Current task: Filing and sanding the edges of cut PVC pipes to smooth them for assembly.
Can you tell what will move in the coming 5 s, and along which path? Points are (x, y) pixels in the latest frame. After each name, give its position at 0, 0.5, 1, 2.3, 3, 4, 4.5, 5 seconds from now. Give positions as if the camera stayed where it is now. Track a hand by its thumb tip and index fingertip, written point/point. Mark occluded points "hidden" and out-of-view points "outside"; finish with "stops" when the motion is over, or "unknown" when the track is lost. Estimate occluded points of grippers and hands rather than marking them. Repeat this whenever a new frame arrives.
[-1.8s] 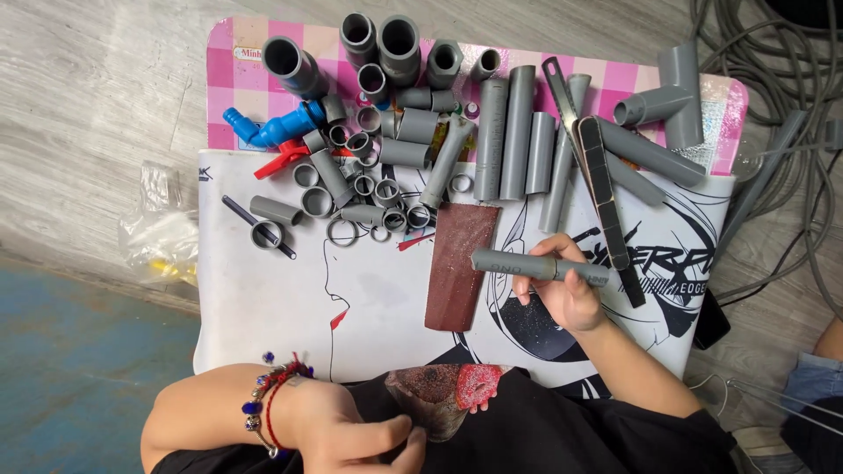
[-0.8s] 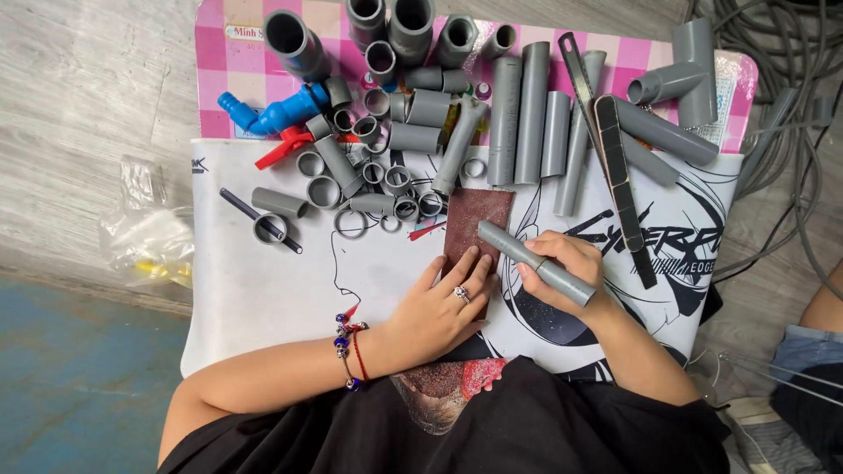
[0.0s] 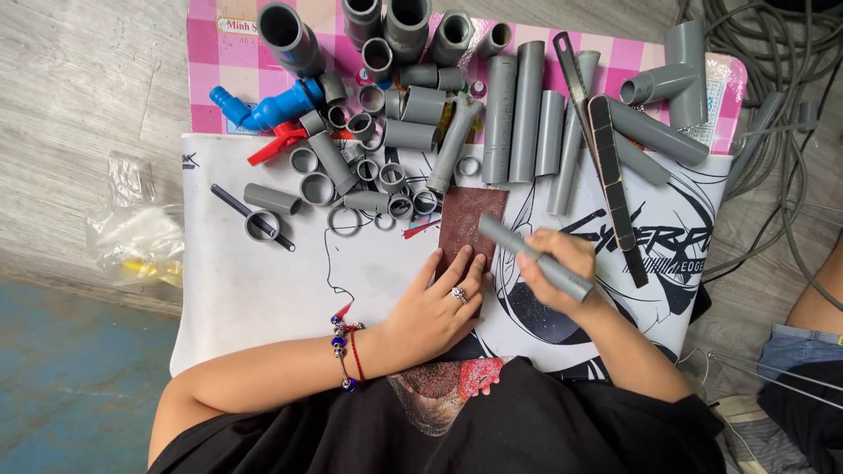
grey PVC pipe with sleeve joint: (535, 257) (532, 259) (534, 270) (520, 262) (522, 252) (522, 258) (510, 313) (445, 287)
left hand: (477, 314)/(478, 283) (479, 315)/(480, 282) (479, 314)/(480, 282) (480, 317)/(485, 280) (479, 315)/(485, 279) (483, 318)/(480, 284) (484, 318)/(507, 286) (450, 314)/(481, 279)
right hand: (525, 254)/(526, 250) (515, 252)/(522, 248) (523, 259)/(524, 261) (504, 257)/(501, 249) (506, 241)/(512, 240) (507, 241)/(508, 245) (478, 340)/(492, 322) (589, 204)/(611, 188)

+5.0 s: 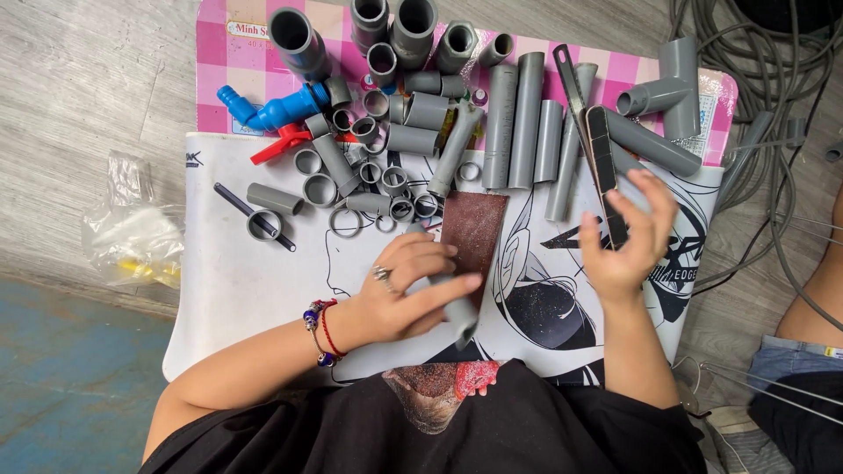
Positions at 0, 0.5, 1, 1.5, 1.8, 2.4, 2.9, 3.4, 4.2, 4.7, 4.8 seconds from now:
grey PVC pipe with sleeve joint: (443, 287) (460, 266) (456, 238) (477, 280) (465, 263) (429, 220) (438, 219) (436, 212) (456, 229) stops
black emery nail file: (606, 179) (611, 182) (609, 182) (560, 251) (547, 327) (507, 302) (477, 301) (492, 308) (496, 284) (510, 272) (500, 279)
left hand: (448, 314)/(478, 280) (473, 275)/(481, 247) (448, 253)/(458, 222) (464, 295)/(468, 238) (457, 263)/(461, 221) (445, 243)/(450, 194) (447, 240)/(464, 213) (438, 229)/(464, 214) (461, 267)/(473, 241) (469, 268)/(472, 249) (471, 269)/(471, 250)
right hand: (583, 209)/(605, 194) (593, 194)/(616, 173) (607, 192)/(617, 170) (532, 304)/(523, 270) (502, 315)/(504, 300) (486, 287)/(476, 278) (474, 296)/(452, 282) (479, 303)/(463, 280) (490, 280)/(483, 279) (500, 268)/(503, 266) (485, 272)/(494, 274)

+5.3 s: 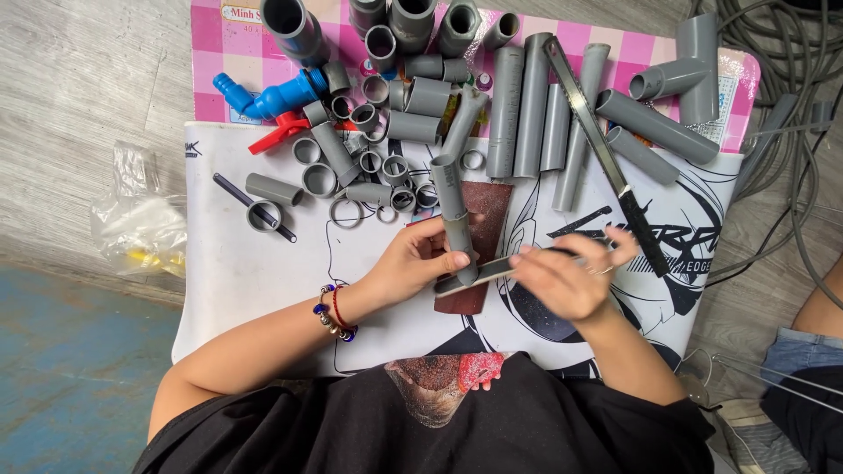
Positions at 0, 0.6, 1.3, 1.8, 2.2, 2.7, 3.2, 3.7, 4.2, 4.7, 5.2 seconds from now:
grey PVC pipe with sleeve joint: (454, 219) (457, 217) (457, 215) (463, 217) (458, 211) (468, 217) (453, 223) (434, 217) (456, 231) (470, 224) (464, 221)
black emery nail file: (519, 265) (530, 264) (531, 259) (512, 271) (532, 258) (502, 278) (515, 286) (522, 267) (614, 230) (524, 266) (543, 241)
left hand: (476, 259)/(475, 241) (479, 260)/(476, 242) (476, 259)/(474, 236) (478, 258)/(479, 233) (474, 253)/(475, 228) (479, 259)/(480, 230) (480, 261)/(478, 231) (463, 245)/(463, 222) (471, 273)/(473, 244) (477, 263)/(477, 240) (473, 258)/(473, 241)
right hand: (507, 259)/(514, 259) (514, 260)/(520, 259) (514, 257)/(523, 252) (493, 273)/(499, 269) (519, 255)/(530, 253) (485, 278)/(493, 275) (501, 288)/(512, 282) (507, 268)/(521, 260) (607, 230)/(630, 226) (515, 268)/(521, 257) (535, 245)/(549, 228)

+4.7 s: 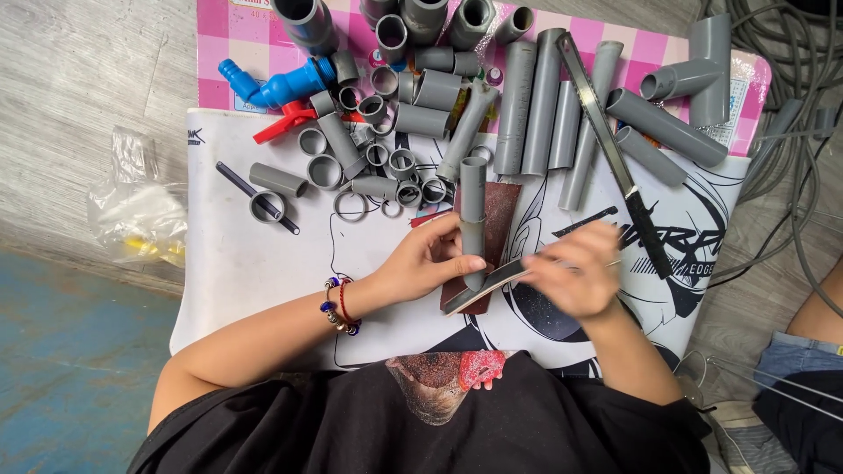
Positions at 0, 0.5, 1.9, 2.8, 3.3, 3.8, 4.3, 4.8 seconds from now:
grey PVC pipe with sleeve joint: (473, 222) (467, 220) (498, 184) (501, 188) (498, 184) (482, 179) (484, 182) (500, 191)
black emery nail file: (527, 266) (546, 241) (524, 241) (537, 230) (558, 213) (539, 231) (523, 242) (546, 234)
left hand: (479, 263)/(480, 239) (476, 257)/(475, 240) (499, 225)/(506, 195) (504, 224)/(513, 193) (503, 222)/(511, 193) (494, 208)/(502, 188) (496, 209)/(502, 191) (501, 234)/(509, 210)
right hand: (517, 267)/(523, 257) (539, 245)/(552, 228) (537, 225)/(533, 235) (542, 218)/(533, 224) (594, 195)/(583, 201) (550, 228)/(555, 226) (529, 245)/(538, 243) (548, 224)/(554, 221)

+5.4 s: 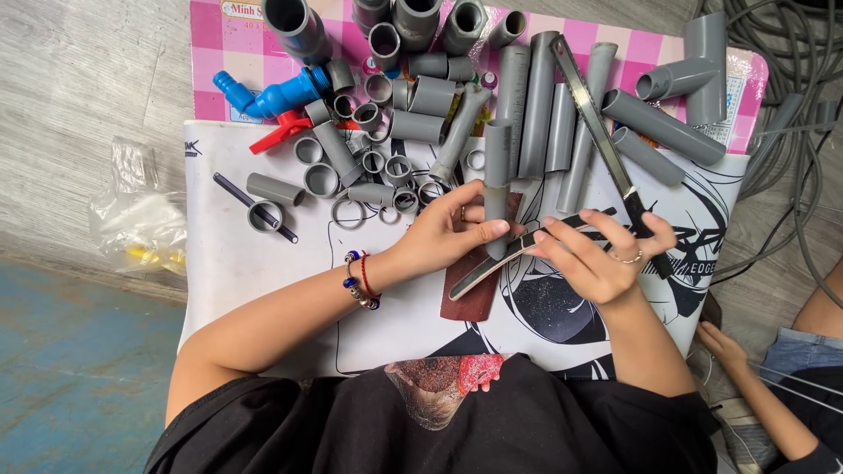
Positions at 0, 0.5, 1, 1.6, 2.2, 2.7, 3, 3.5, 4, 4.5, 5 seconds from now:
grey PVC pipe with sleeve joint: (497, 188) (486, 182) (484, 184) (489, 186) (488, 182) (499, 189) (494, 187) (494, 186) (478, 189) stops
black emery nail file: (531, 240) (526, 241) (542, 252) (536, 250) (535, 250) (677, 226) (523, 275) (535, 269) (513, 256) (544, 228) (520, 247)
right hand: (536, 235)/(543, 226) (530, 240)/(538, 234) (551, 250)/(557, 254) (512, 259)/(540, 233) (537, 231)/(538, 241) (662, 211)/(662, 206) (486, 270)/(529, 249) (503, 255)/(541, 244) (515, 251)/(519, 248) (533, 227)/(548, 225) (522, 230)/(535, 240)

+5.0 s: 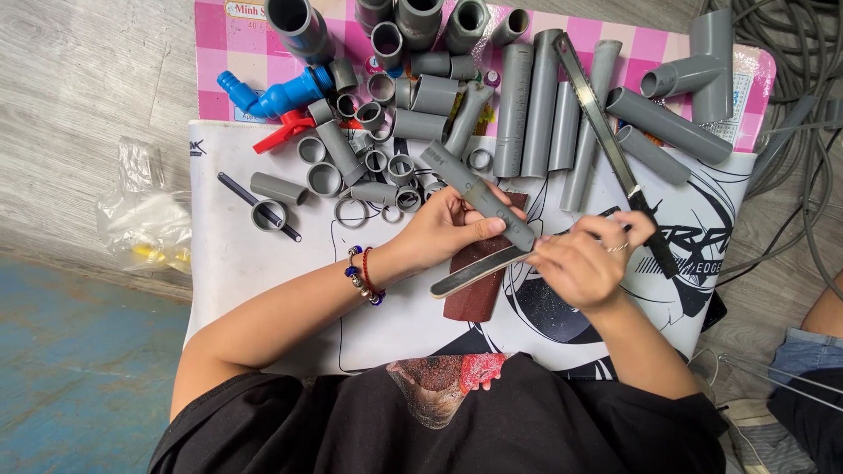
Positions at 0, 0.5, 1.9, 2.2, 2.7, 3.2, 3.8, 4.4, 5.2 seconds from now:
black emery nail file: (524, 250) (561, 220) (530, 246) (532, 245) (528, 246) (513, 255) (523, 249) (519, 249) (517, 246)
left hand: (503, 226)/(507, 200) (504, 230)/(508, 204) (501, 221)/(500, 168) (499, 216)/(497, 164) (502, 227)/(489, 179) (502, 230)/(481, 183) (500, 227)/(479, 186) (501, 227)/(479, 183) (501, 228)/(479, 178)
right hand: (526, 233)/(539, 242) (559, 205)/(570, 217) (536, 230)/(546, 234) (537, 232)/(548, 232) (525, 243)/(537, 239) (512, 254)/(529, 247) (520, 251)/(540, 240) (518, 251)/(539, 244) (515, 246)/(536, 239)

